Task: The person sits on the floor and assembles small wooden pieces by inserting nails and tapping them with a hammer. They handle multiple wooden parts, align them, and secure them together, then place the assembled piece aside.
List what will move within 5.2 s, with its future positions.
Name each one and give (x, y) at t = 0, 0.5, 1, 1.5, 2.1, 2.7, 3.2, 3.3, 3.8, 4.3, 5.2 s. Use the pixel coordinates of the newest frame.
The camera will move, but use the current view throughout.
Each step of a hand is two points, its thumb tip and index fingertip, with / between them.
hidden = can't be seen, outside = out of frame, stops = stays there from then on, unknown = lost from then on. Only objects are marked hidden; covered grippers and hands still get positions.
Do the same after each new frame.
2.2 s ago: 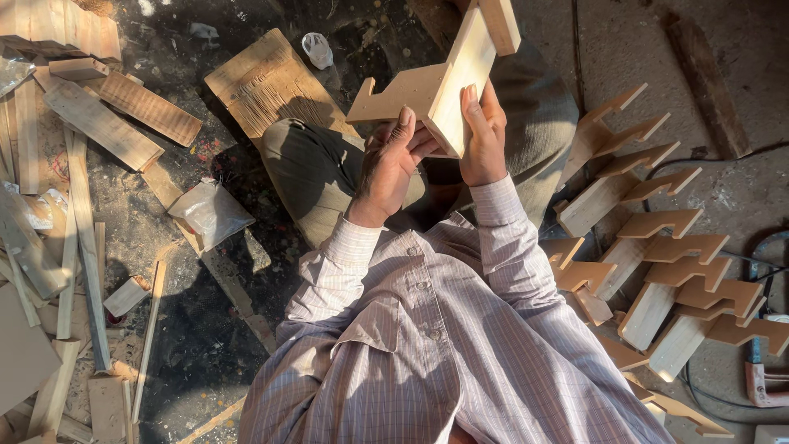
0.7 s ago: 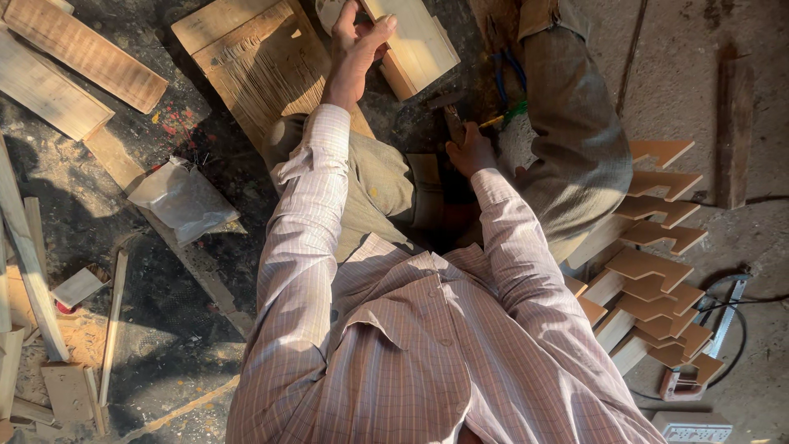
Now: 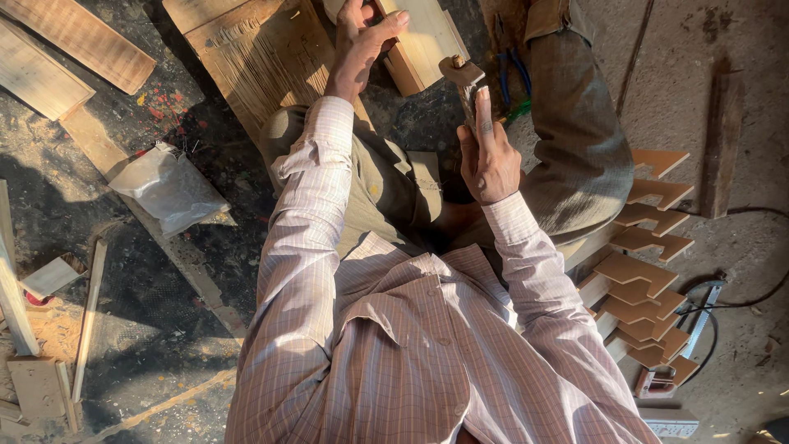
wooden assembly with notched side panels: (419, 41) (423, 34) (417, 31) (417, 24) (500, 110) (554, 283) (558, 297) (602, 349) (578, 366) (599, 291) (655, 116)
hammer with wooden handle: (471, 96) (459, 95) (484, 83) (491, 113) hidden hidden hidden hidden hidden hidden hidden
left hand: (403, 20)/outside (405, 17)/outside (404, 7)/outside (397, 12)/outside (436, 70)/(401, 13) (510, 245)/(465, 190) (537, 285)/(505, 235) (544, 300)/(520, 249) (523, 311)/(512, 272) (543, 272)/(529, 231) (607, 115)/(584, 96)
right hand: (460, 129)/(484, 90) (464, 120)/(482, 77) (473, 120)/(500, 86) (478, 140)/(516, 103) (506, 134)/(551, 94) (528, 291)/(541, 215) (520, 281)/(550, 250) (539, 294)/(593, 299) (551, 329)/(569, 313) (599, 296)/(583, 266) (570, 254)/(564, 231)

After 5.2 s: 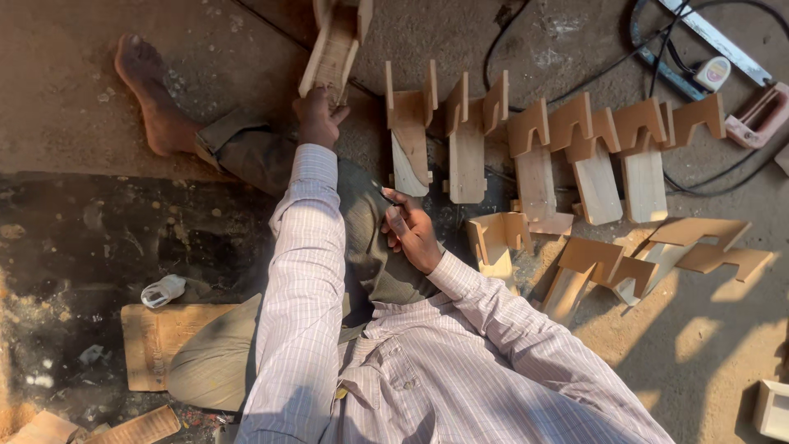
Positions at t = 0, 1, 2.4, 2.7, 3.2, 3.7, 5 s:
wooden assembly with notched side panels: (335, 43) (300, 159) stops
left hand: (325, 82)/(310, 87) (341, 299)/(345, 260) (214, 432)/(247, 390) (200, 439)/(232, 407) outside/(225, 442) outside outside
right hand: (393, 212)/(385, 193) (413, 250)/(340, 259) (286, 440)/(271, 382) (276, 439)/(244, 388) outside/(229, 425) outside outside

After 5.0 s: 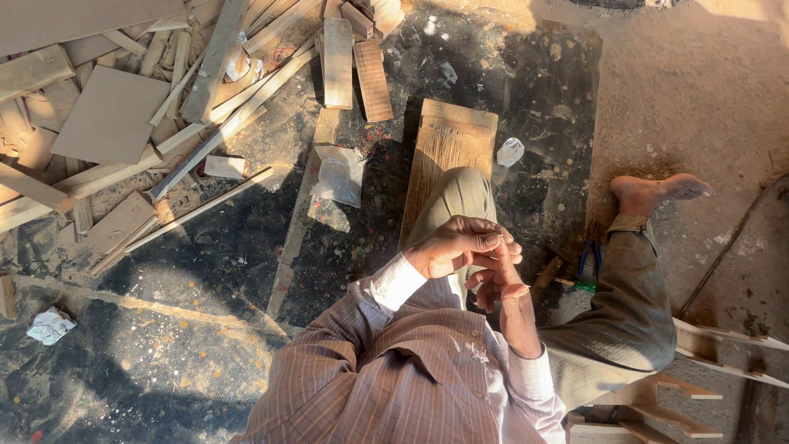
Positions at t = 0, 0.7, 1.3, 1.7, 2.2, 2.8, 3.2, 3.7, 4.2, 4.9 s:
left hand: (493, 237)/(506, 240) (496, 247)/(497, 247) (465, 217)/(467, 225) (460, 219)/(441, 241) (439, 211)/(441, 228) (432, 210)/(432, 216) (377, 204)/(462, 204) (377, 221)/(461, 201) (456, 292)/(471, 212) (389, 226)/(475, 229)
right hand: (515, 287)/(500, 238) (491, 273)/(517, 232) (485, 257)/(508, 218) (479, 258)/(495, 222) (477, 259)/(494, 225) (480, 248)/(484, 219) (456, 215)/(452, 185) (473, 211)/(470, 177) (478, 204)/(450, 199) (505, 200)/(468, 189)

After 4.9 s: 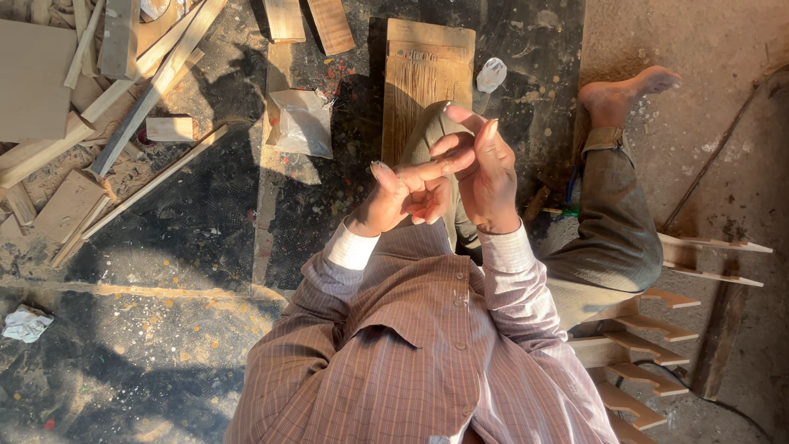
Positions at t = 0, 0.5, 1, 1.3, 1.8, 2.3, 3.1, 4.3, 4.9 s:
pale wooden plank: (284, 19) (284, 19) (284, 19) (284, 19) (284, 19) (284, 19) (284, 19) outside outside
left hand: (370, 172)/(464, 162) (397, 159)/(444, 206) (415, 193)/(459, 185) (427, 182)/(453, 204) (457, 201)/(462, 189) (447, 204)/(461, 202) (410, 135)/(414, 127) outside outside
right hand: (496, 126)/(453, 119) (422, 179)/(423, 164) (448, 154)/(442, 164) (451, 179)/(427, 160) (448, 178)/(432, 205) (451, 173)/(436, 190) (463, 154)/(466, 134) (473, 134)/(472, 130) (478, 138)/(476, 133)

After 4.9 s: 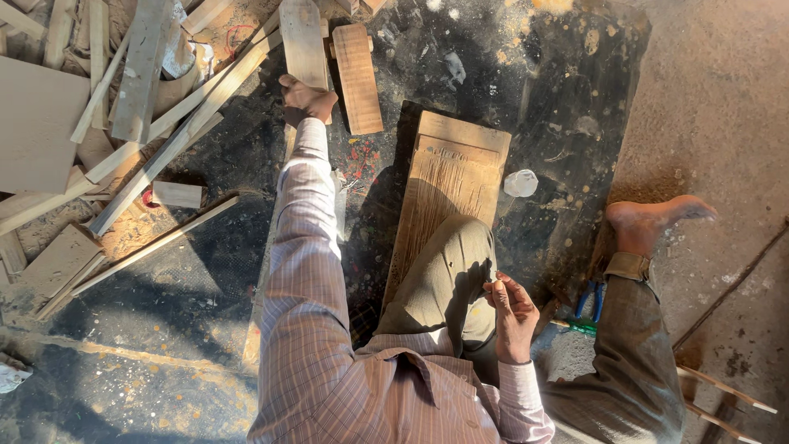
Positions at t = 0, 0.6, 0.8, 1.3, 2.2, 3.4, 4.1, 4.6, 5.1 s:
pale wooden plank: (303, 43) (271, 117) (284, 107) (352, 63) (379, 92) outside outside outside outside
brown striped wooden plank: (357, 79) (357, 79) (357, 79) hidden hidden hidden outside outside hidden
left hand: (331, 91)/(292, 79) (300, 155)/(257, 148) (318, 146)/(273, 137) (387, 95)/(332, 87) (384, 106)/(362, 103) (596, 412)/(594, 379) (506, 333)/(504, 320) (498, 324)/(495, 309) (495, 323)/(495, 310)
right hand: (499, 287)/(497, 276) (494, 294)/(492, 282) (493, 298)/(492, 287) (502, 300)/(500, 289) (496, 310)/(493, 297) outside/(630, 438) outside outside outside

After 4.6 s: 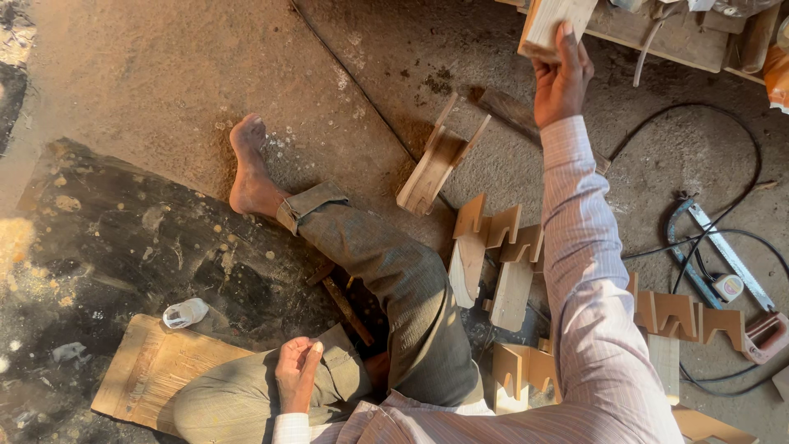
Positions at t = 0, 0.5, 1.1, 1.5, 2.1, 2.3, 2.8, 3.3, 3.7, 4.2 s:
pale wooden plank: (557, 22) outside outside hidden hidden hidden hidden hidden hidden hidden
left hand: (318, 348)/(308, 340) (317, 349)/(309, 340) (318, 348)/(311, 341) (318, 348)/(311, 341) (320, 347)/(313, 340) (319, 350)/(311, 339) (315, 360)/(309, 347) outside outside outside
right hand: (566, 37)/(557, 28) outside outside outside outside (548, 1)/(545, 13) (510, 186)/(466, 176) (396, 356)/(333, 429) outside/(290, 438) outside

